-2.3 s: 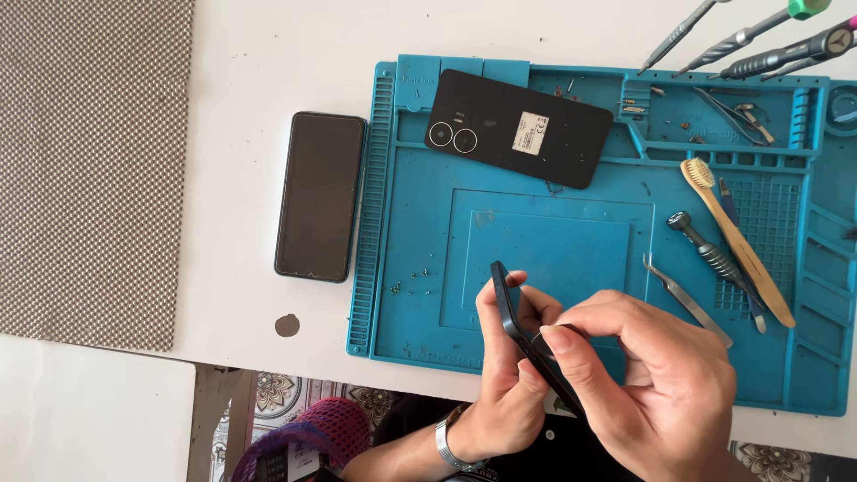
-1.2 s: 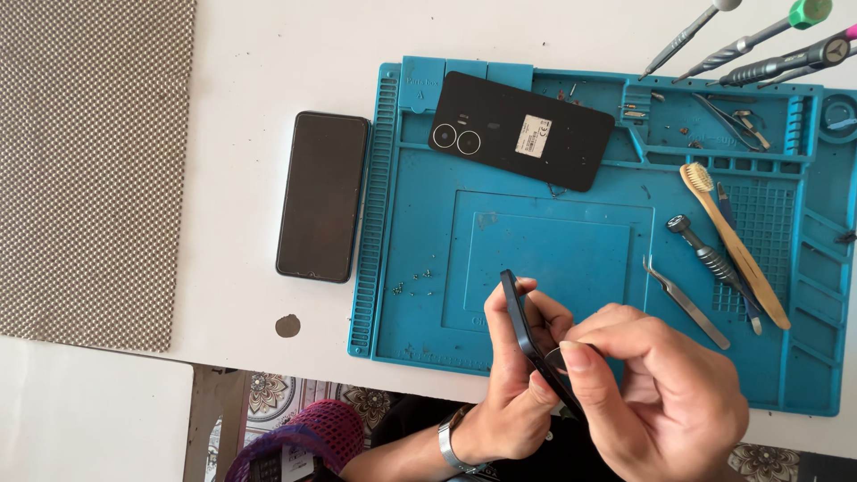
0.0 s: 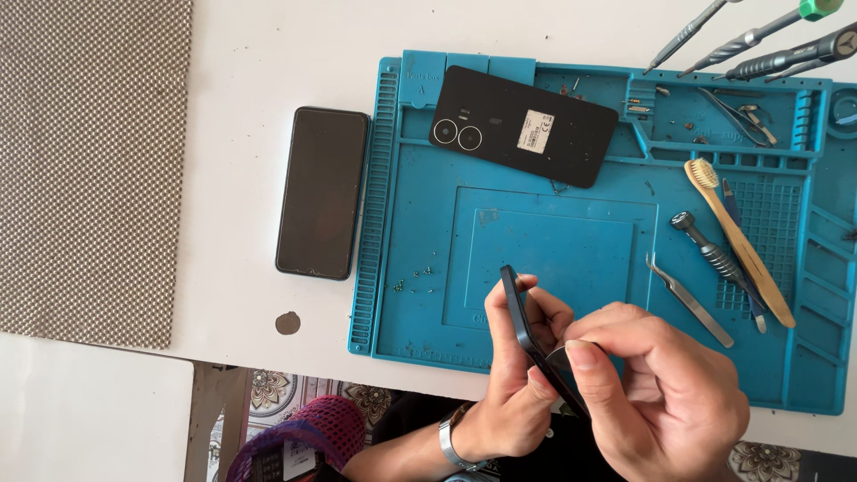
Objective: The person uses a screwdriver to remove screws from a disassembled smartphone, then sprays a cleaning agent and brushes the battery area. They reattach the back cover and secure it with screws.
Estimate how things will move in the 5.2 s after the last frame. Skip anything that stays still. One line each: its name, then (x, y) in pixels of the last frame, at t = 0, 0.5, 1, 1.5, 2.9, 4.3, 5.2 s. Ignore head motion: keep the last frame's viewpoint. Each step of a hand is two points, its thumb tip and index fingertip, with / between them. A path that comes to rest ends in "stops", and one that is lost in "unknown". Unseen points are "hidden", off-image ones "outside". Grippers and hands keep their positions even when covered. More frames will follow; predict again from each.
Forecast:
dark smartphone without back cover: (542, 357) (539, 357) (542, 365) (564, 367) (616, 402) (651, 419) (654, 410)
left hand: (544, 383)/(531, 273) (549, 382)/(530, 272) (553, 403)/(536, 286) (555, 408)/(555, 287) (644, 445)/(582, 303) outside/(622, 336) outside/(608, 315)
right hand: (581, 338)/(585, 341) (572, 338)/(575, 344) (558, 374)/(578, 386) (592, 346)/(598, 374) (693, 351)/(667, 359) (692, 343)/(705, 400) (733, 336)/(682, 304)

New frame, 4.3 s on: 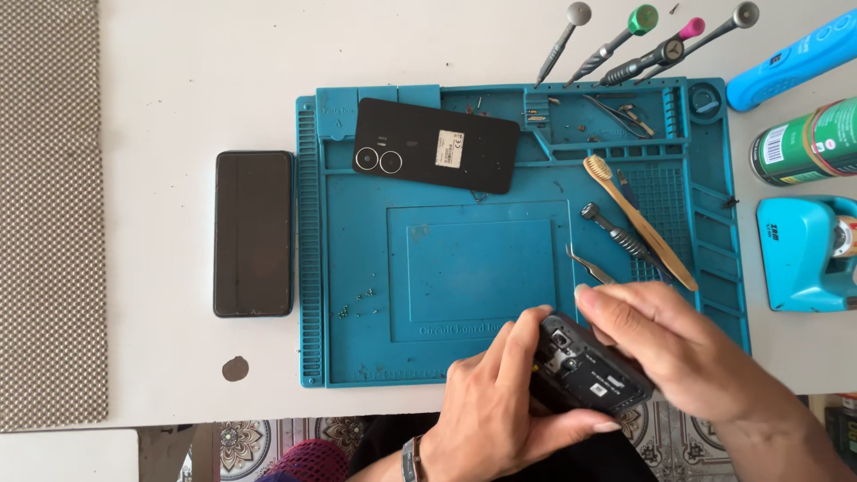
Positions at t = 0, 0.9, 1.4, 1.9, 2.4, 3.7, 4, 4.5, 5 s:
dark smartphone without back cover: (573, 379) (567, 365) (570, 361) (585, 360) (496, 382) (516, 445) (517, 438) (518, 436) (520, 430)
left hand: (607, 435)/(535, 311) (620, 416)/(518, 293) (632, 411)/(511, 317) (650, 419)/(534, 300) (493, 388)/(547, 315) (461, 460)/(546, 407) (465, 458)/(539, 405) (507, 452)/(536, 387) (465, 429)/(512, 389)
right hand: (592, 305)/(612, 352) (608, 285)/(573, 271) (628, 281)/(580, 271) (638, 277)/(596, 271) (544, 284)/(567, 288) (596, 428)/(607, 405) (589, 418)/(604, 395) (566, 396)/(577, 389) (567, 403)/(576, 386)

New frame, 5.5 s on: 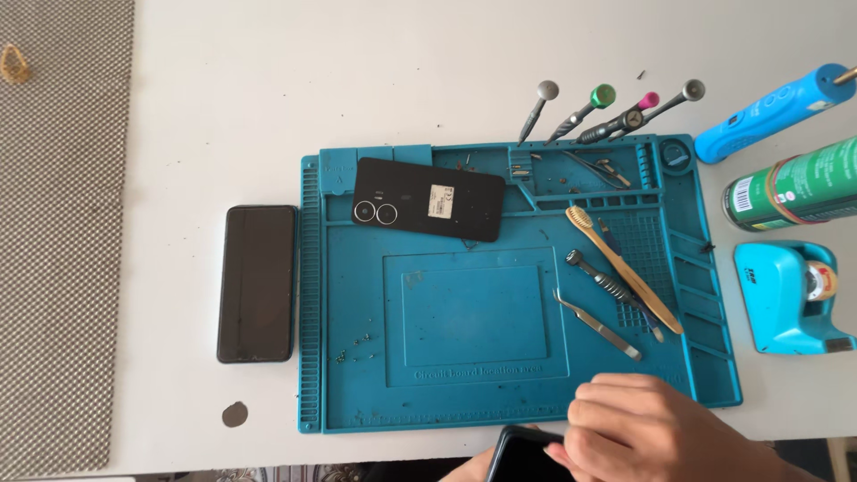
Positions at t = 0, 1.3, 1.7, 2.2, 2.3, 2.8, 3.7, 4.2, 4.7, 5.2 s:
dark smartphone without back cover: (525, 462) (526, 462) (528, 439) (495, 432) (494, 430) (482, 433) (483, 437) (487, 438) (489, 442) (489, 444)
left hand: (495, 478)/(548, 439) (547, 473)/(558, 418) (502, 443)/(546, 402) (471, 374)/(540, 430) (488, 370)/(536, 437) (473, 362)/(533, 392) (465, 365)/(529, 391) (467, 365)/(544, 403) (467, 372)/(533, 401) (476, 376)/(536, 422)
right hand: (551, 450)/(602, 449) (583, 468)/(581, 433) (563, 440)/(570, 412) (522, 386)/(568, 390) (527, 375)/(558, 379) (525, 376)/(534, 381) (521, 369)/(535, 386) (524, 374)/(541, 398) (531, 384)/(545, 392) (542, 397)/(552, 404)

